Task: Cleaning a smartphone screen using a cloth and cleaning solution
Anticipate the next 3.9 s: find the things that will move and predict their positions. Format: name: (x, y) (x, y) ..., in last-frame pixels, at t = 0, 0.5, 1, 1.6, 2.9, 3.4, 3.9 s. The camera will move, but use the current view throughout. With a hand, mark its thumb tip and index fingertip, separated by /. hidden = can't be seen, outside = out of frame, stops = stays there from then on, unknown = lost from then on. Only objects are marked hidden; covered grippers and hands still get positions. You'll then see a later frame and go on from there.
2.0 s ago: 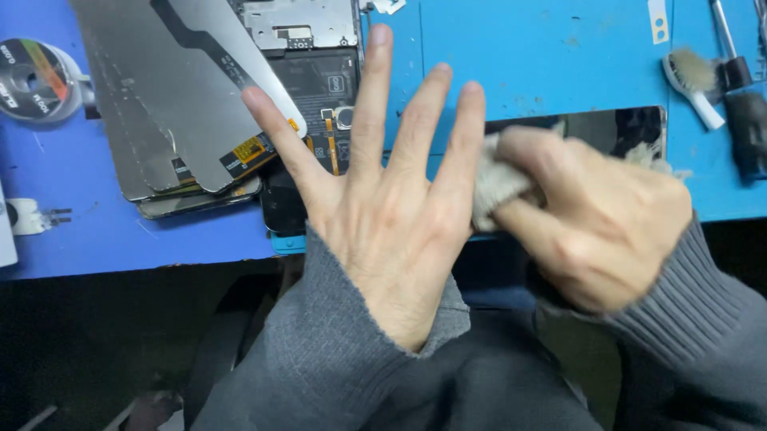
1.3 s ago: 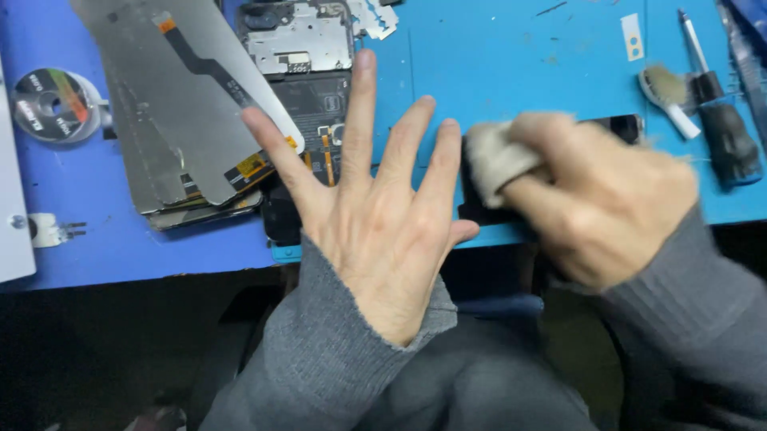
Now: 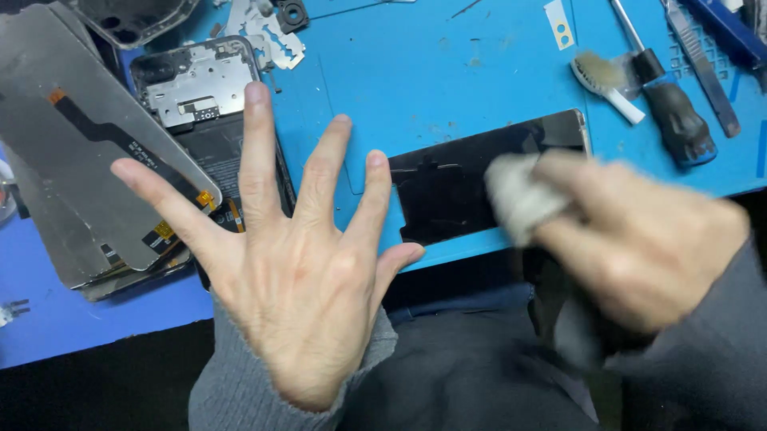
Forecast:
grey-beige cleaning cloth: (523, 195) (574, 153) (568, 332) outside hidden hidden hidden
left hand: (427, 261)/(375, 156) (438, 241)/(393, 147) (418, 237)/(383, 165) (425, 430)/(440, 371) (385, 322)/(391, 308) unknown
right hand: (559, 225)/(526, 197) (641, 157)/(620, 168) (587, 357)/(573, 340) (431, 421)/(422, 409) unknown

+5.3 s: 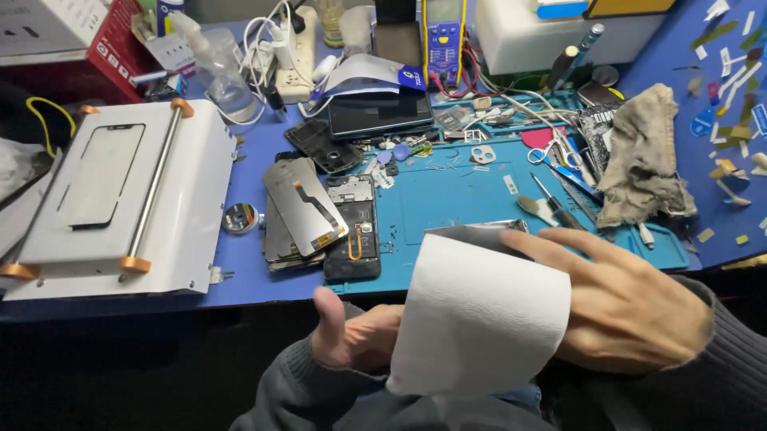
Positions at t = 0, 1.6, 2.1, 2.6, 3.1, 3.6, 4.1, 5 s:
white paper roll: (479, 317) hidden hidden (163, 82) stops
white tissue sheet: hidden hidden hidden (295, 341) (305, 350) (279, 360) (307, 353) (269, 394)
clear spray bottle: (216, 77) (216, 77) (216, 77) (216, 77) (216, 77) (216, 67) (144, 53) outside

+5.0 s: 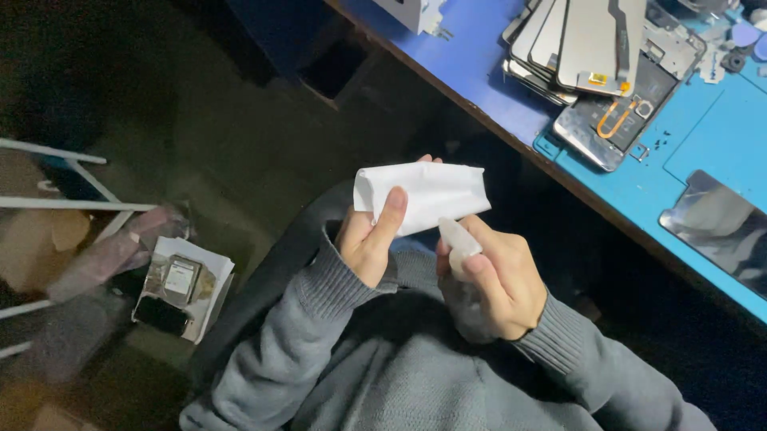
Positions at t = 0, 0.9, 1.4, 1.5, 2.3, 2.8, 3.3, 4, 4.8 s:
white tissue sheet: (422, 195) (429, 189) (385, 193) (388, 194) (625, 262) (723, 344) outside outside outside
left hand: (402, 193)/(424, 160) (415, 164)/(437, 165) (372, 175)/(383, 183) (373, 173)/(376, 184) (652, 242)/(605, 247) (725, 316)/(673, 335) outside (738, 266)/outside (727, 273)/outside

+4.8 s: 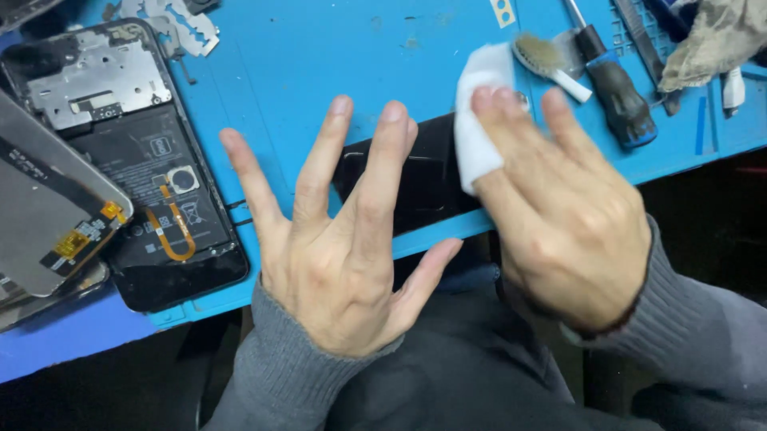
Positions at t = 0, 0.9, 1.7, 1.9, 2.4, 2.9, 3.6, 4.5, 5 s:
white tissue sheet: (482, 117) (458, 205) (423, 212) (377, 235) (364, 221) (435, 221) (348, 259) (357, 157) (338, 163)
left hand: (462, 230)/(402, 131) (438, 241)/(346, 152) (417, 228)/(316, 211) (401, 247)/(308, 218) (368, 272)/(296, 216) (420, 231)/(276, 225) (329, 321)/(268, 232) (385, 288)/(343, 239) (363, 298)/(336, 244)
right hand: (512, 206)/(470, 155) (499, 248)/(454, 194) (468, 256)/(419, 203) (434, 280)/(388, 228) (422, 272)/(371, 218) (462, 281)/(435, 243) (390, 306)/(341, 251) (394, 239)/(356, 183) (389, 233)/(332, 184)

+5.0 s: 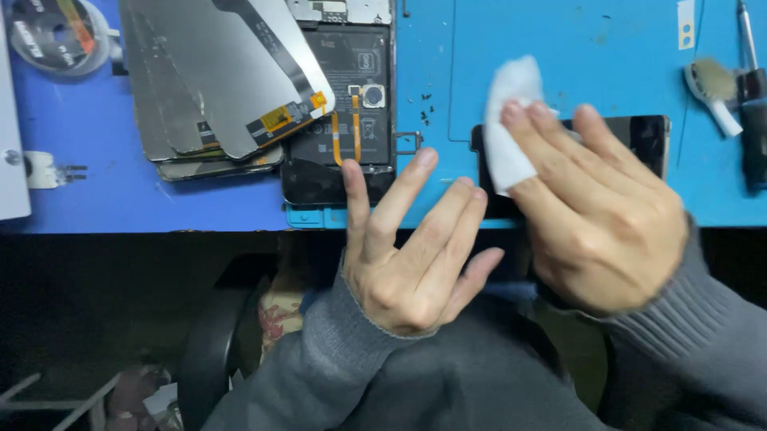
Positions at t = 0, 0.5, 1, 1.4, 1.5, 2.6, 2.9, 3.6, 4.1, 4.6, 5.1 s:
white tissue sheet: (512, 123) (507, 121) (546, 131) (519, 202) (526, 183) (515, 210) (495, 230) (520, 222) (549, 210) (513, 208) (518, 199)
left hand: (498, 249)/(479, 197) (488, 244)/(479, 197) (486, 250)/(475, 198) (497, 244)/(474, 198) (507, 240)/(473, 192) (501, 254)/(480, 188) (485, 246)/(480, 186) (491, 245)/(491, 173) (485, 241)/(477, 177) (471, 226)/(475, 176) (493, 233)/(476, 171)
right hand: (538, 198)/(493, 142) (539, 189)/(488, 138) (558, 212)/(515, 151) (553, 266)/(515, 212) (551, 247)/(514, 192) (544, 277)/(507, 216) (524, 272)/(495, 229) (548, 282)/(518, 248) (581, 263)/(531, 223) (561, 261)/(512, 219) (575, 258)/(529, 209)

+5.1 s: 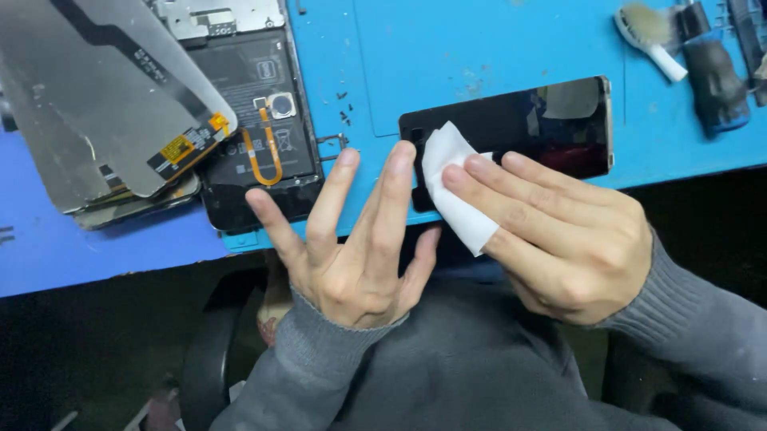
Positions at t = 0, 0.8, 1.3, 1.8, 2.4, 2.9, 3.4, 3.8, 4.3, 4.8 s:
white tissue sheet: (455, 186) (543, 151) (568, 178) (476, 192) (512, 188) (438, 223) (601, 137) (426, 139) (498, 93) (465, 148)
left hand: (435, 226)/(400, 164) (438, 232)/(403, 169) (430, 231)/(404, 170) (432, 235)/(405, 167) (434, 219)/(407, 172) (421, 221)/(420, 168) (437, 238)/(410, 176) (420, 237)/(415, 211) (414, 231)/(416, 213) (413, 236)/(418, 211)
right hand: (519, 241)/(472, 194) (566, 234)/(510, 172) (615, 222)/(555, 190) (546, 250)/(508, 210) (566, 236)/(514, 200) (492, 249)/(453, 216) (601, 211)/(560, 151) (481, 221)/(448, 145) (452, 273)/(475, 111) (432, 306)/(452, 152)

